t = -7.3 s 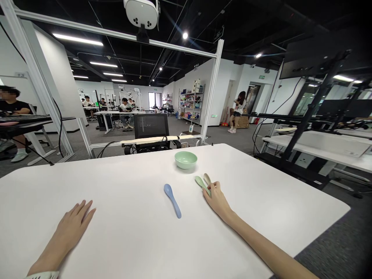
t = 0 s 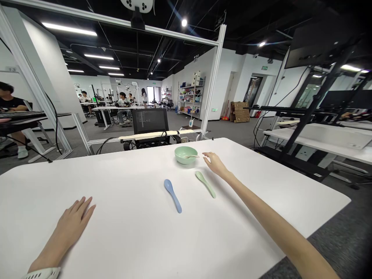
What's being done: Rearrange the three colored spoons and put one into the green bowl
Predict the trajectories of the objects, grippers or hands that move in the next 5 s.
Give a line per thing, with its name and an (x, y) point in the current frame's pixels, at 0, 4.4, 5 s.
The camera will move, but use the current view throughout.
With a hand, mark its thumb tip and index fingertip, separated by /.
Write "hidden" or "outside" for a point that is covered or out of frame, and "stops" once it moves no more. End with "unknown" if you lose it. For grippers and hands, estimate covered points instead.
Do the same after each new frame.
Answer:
green plastic spoon: (206, 184) (206, 184) (171, 192)
beige plastic spoon: (192, 157) (227, 173) (228, 173)
left hand: (91, 209)/(90, 200) (91, 207)/(91, 198) (171, 189)/(171, 200)
right hand: (204, 158)/(201, 155) (219, 171)/(221, 169) (174, 197)/(171, 183)

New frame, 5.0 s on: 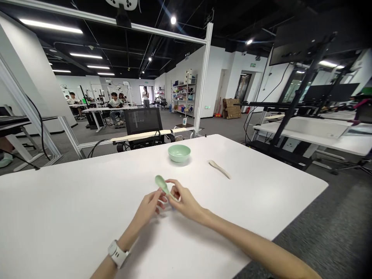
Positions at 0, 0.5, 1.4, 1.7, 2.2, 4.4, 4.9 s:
blue plastic spoon: (168, 192) (167, 191) (194, 178) (194, 179) stops
green plastic spoon: (166, 191) (152, 196) (167, 194) stops
left hand: (164, 187)/(166, 198) (152, 188)/(151, 199) (163, 187)/(164, 194) stops
right hand: (168, 195)/(165, 182) (166, 194)/(163, 184) (195, 181)/(193, 172) (196, 181)/(193, 172) (195, 180)/(193, 172) (201, 172)/(196, 170) (221, 168)/(221, 167)

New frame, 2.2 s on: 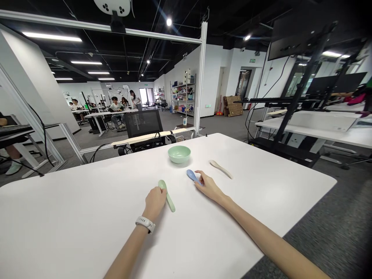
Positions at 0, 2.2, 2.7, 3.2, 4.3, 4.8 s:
beige plastic spoon: (221, 168) (221, 168) (221, 168) (200, 152) (184, 156) (184, 156)
right hand: (196, 182)/(194, 174) (201, 173)/(197, 170) (222, 168)/(223, 167) (203, 152)/(202, 153) (197, 150)/(196, 150) (208, 171)/(204, 169)

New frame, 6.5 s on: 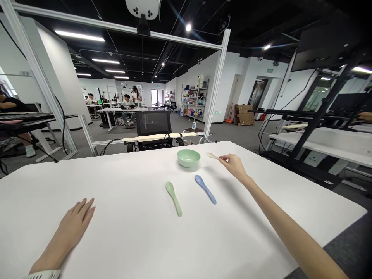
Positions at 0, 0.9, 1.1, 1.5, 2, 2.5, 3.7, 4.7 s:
blue plastic spoon: (206, 188) (206, 188) (206, 188) (202, 187) (167, 196) (170, 199) (173, 200) (174, 200)
green plastic spoon: (174, 198) (174, 198) (174, 198) (174, 198) (174, 198) (191, 186) (203, 187) (204, 186)
beige plastic spoon: (217, 157) (231, 177) stops
right hand: (219, 159)/(218, 159) (235, 179)/(233, 179) (234, 178)/(233, 176) (199, 188)/(198, 183) (170, 197)/(173, 191) (193, 192)/(189, 182) (207, 194)/(202, 183) (205, 192)/(202, 182)

